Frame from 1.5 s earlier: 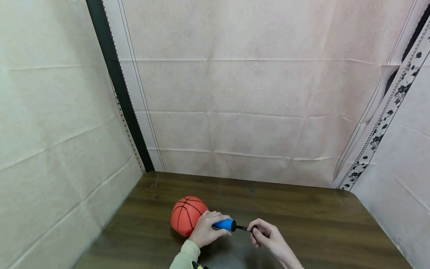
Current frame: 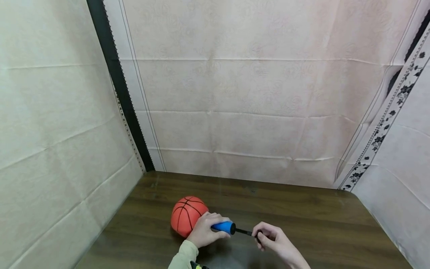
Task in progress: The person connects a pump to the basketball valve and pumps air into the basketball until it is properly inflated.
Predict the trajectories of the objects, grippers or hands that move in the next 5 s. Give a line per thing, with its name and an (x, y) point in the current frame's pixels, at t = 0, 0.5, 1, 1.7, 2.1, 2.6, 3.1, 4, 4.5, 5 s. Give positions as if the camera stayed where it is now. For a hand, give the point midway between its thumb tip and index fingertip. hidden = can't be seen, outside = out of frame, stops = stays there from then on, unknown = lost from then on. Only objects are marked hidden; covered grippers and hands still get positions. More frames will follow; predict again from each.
right hand: (254, 236) (237, 237) (253, 240) (240, 233) (238, 239) (264, 235) (248, 234) (264, 237) (244, 232) (244, 233)

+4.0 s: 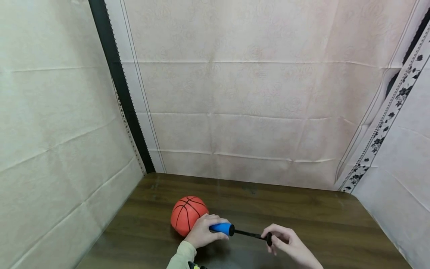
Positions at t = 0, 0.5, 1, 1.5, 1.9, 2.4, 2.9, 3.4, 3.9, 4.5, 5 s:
right hand: (264, 238) (244, 233) (244, 234) (257, 231) (238, 230) (258, 228) (243, 230) (244, 230) (256, 230) (239, 230) (264, 229)

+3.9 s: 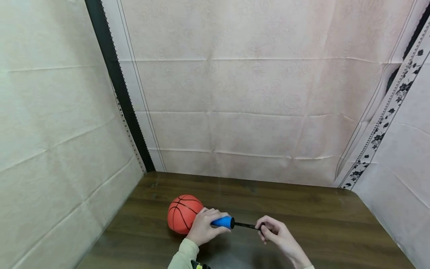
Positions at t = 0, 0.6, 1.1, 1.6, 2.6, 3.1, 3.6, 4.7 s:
right hand: (256, 228) (240, 229) (264, 227) (245, 228) (254, 228) (239, 228) (262, 225) (256, 223)

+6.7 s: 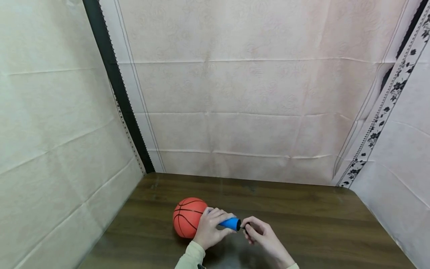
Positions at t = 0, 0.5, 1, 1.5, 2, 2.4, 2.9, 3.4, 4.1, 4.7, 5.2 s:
blue and black hand pump: (230, 223) (223, 218) (233, 225) (221, 217) (230, 221) (231, 224) (221, 217) (231, 224) (227, 219) stops
left hand: (235, 224) (228, 219) (239, 226) (228, 219) (235, 223) (235, 225) (228, 219) (238, 225) (233, 220) stops
right hand: (242, 225) (264, 222) (245, 228) (262, 224) (246, 224) (245, 227) (261, 222) (245, 227) (252, 222) (252, 221) (260, 222)

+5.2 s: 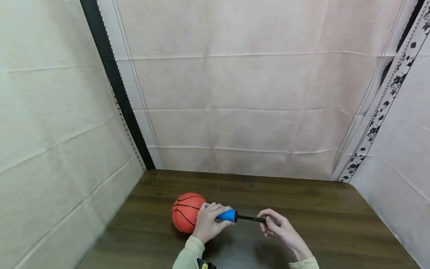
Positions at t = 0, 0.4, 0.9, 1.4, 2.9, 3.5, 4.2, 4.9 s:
blue and black hand pump: (226, 215) (234, 220) (225, 214) (232, 218) (232, 217) (226, 213) (230, 216) (225, 212)
right hand: (259, 217) (245, 222) (266, 217) (247, 219) (246, 217) (268, 210) (245, 214) (253, 212)

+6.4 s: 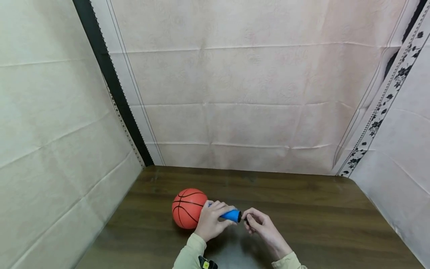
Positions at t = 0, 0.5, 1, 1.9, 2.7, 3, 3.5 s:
blue and black hand pump: (230, 215) (223, 210) (233, 216) (224, 210) (222, 208) (226, 210) (231, 214)
left hand: (236, 216) (229, 211) (238, 217) (230, 211) (228, 209) (231, 210) (235, 215)
right hand: (242, 217) (261, 212) (245, 216) (253, 211) (265, 209) (259, 207) (248, 213)

